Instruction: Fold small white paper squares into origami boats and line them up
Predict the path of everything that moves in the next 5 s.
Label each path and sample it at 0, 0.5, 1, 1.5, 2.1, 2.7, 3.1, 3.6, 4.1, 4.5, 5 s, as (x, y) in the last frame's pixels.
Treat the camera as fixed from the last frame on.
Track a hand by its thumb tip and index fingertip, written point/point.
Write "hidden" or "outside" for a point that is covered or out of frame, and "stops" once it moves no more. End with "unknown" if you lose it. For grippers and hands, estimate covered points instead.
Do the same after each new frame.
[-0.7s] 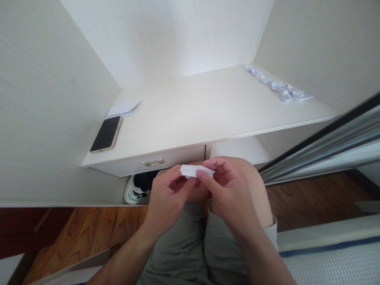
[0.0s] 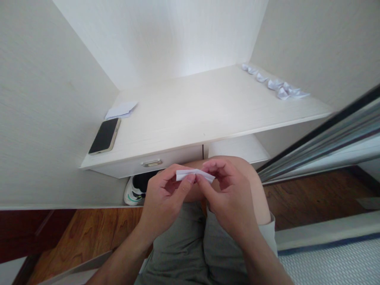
folded white paper: (195, 174) (196, 174) (199, 178) (192, 178) (171, 172) (185, 174) (182, 174) (183, 174) (186, 174) (186, 175) (191, 177)
left hand: (194, 174)/(199, 175) (193, 173)/(190, 166) (190, 175)/(183, 160) (193, 176)/(185, 157) (169, 166)/(157, 156) (180, 181)/(187, 183) (183, 179)/(184, 169) (188, 176)/(188, 172) (190, 172)/(190, 174) (192, 174)/(193, 179) (172, 163)/(172, 172)
right hand: (199, 173)/(203, 169) (199, 173)/(202, 171) (201, 175)/(204, 172) (191, 175)/(196, 171) (205, 170)/(208, 168) (186, 178)/(184, 181) (189, 179)/(186, 172) (189, 173)/(185, 175) (191, 172)/(188, 178) (193, 173)/(190, 183) (200, 172)/(199, 181)

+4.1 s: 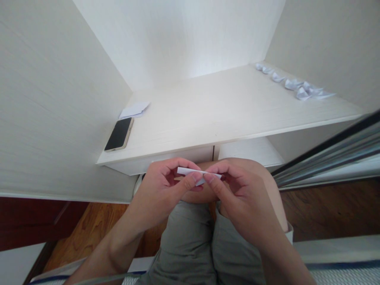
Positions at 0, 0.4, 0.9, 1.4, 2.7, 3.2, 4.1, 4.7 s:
folded white paper: (199, 175) (201, 176) (204, 178) (204, 181) (199, 176) (204, 180) (209, 177) (209, 180)
left hand: (205, 173)/(204, 175) (207, 175)/(207, 180) (185, 163)/(185, 172) (216, 177)/(212, 184) (196, 181)/(200, 185) (197, 183)/(203, 189) (202, 180)/(207, 182) (206, 187)/(210, 188)
right hand: (205, 173)/(202, 179) (208, 174)/(204, 184) (214, 174)/(213, 183) (208, 175)/(207, 184) (203, 176)/(202, 177) (207, 177)/(210, 178) (210, 178)/(214, 181) (212, 186)/(215, 185)

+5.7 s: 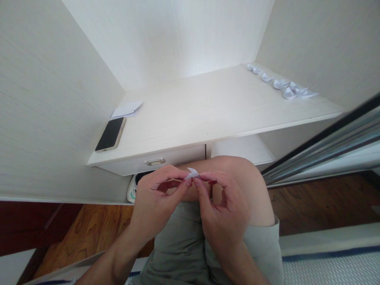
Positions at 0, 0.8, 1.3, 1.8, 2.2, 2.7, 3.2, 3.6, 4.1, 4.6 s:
folded white paper: (192, 174) (204, 176) (202, 171) (203, 169) (206, 178) (203, 182) (205, 183) (209, 186) (214, 183) (216, 185)
left hand: (191, 179)/(195, 179) (193, 180)/(200, 177) (195, 179)/(204, 179) (194, 181)/(200, 181) (199, 175)/(204, 177) (199, 178)/(201, 180) (200, 181)/(198, 183) (210, 185)/(203, 186) (214, 183)/(209, 188) (207, 176)/(210, 181)
right hand: (199, 180)/(200, 179) (208, 179)/(208, 176) (212, 170)/(213, 170) (215, 174)/(214, 170) (212, 178)/(212, 175) (206, 183)/(206, 178) (202, 186)/(205, 180) (208, 172)/(213, 171) (208, 171)/(213, 171) (211, 176)/(216, 174)

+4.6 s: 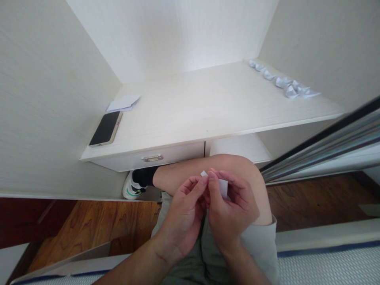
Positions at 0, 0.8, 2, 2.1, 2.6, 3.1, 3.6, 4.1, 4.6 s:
folded white paper: (216, 184) (208, 179) (194, 176) (193, 176) (184, 181) (183, 193) (188, 191) (193, 193) (195, 193)
left hand: (206, 175)/(209, 180) (205, 171)/(207, 177) (193, 169)/(194, 173) (192, 167)/(194, 173) (179, 163)/(184, 178) (182, 173)/(184, 188) (184, 173)/(191, 190) (191, 174)/(199, 190) (192, 174)/(200, 190)
right hand: (210, 174)/(216, 173) (207, 176)/(210, 172) (204, 174)/(197, 177) (202, 175)/(195, 177) (195, 190)/(188, 183) (191, 207)/(185, 199) (197, 205)/(189, 193) (205, 209)/(190, 193) (207, 208)/(192, 192)

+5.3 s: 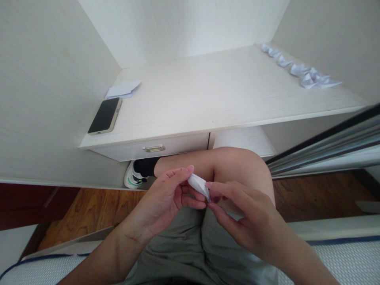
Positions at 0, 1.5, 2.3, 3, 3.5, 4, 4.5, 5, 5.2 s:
folded white paper: (199, 186) (206, 187) (196, 192) (193, 190) (191, 187) (195, 185) (197, 181) (203, 190) (207, 200)
left hand: (196, 167)/(202, 182) (200, 165)/(207, 182) (194, 171)/(196, 191) (185, 169)/(191, 184) (178, 174)/(187, 178) (182, 172)/(193, 178) (182, 171)/(195, 176) (193, 177)/(198, 192) (195, 190)/(199, 202)
right hand: (214, 203)/(204, 191) (219, 199)/(217, 190) (209, 211)/(203, 199) (202, 199)/(204, 197) (204, 197)/(199, 196) (203, 203)/(206, 203) (209, 190)/(209, 190) (218, 191)/(218, 184) (221, 196)/(221, 192)

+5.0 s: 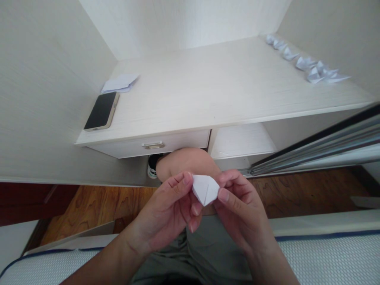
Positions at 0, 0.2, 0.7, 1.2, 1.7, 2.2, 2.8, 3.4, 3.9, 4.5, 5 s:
folded white paper: (205, 189) (211, 200) (215, 198) (220, 187) (219, 187) (215, 186) (210, 183) (205, 182) (201, 182) (206, 178) (216, 197)
left hand: (195, 176)/(201, 191) (198, 190)/(202, 201) (210, 188)/(209, 198) (214, 176)/(209, 181) (215, 186)/(219, 180) (211, 182)/(211, 177) (211, 176)/(204, 173) (207, 173)/(194, 166) (203, 176)/(193, 171) (205, 175)/(192, 171) (206, 192)/(195, 189)
right hand: (221, 191)/(221, 183) (225, 196)/(224, 191) (222, 184)/(224, 183) (235, 170)/(225, 173) (220, 184)/(217, 180) (219, 181)/(213, 179) (203, 178)/(200, 191) (206, 179)/(205, 197) (203, 180)/(204, 199) (207, 177)/(207, 197) (211, 198)/(204, 219)

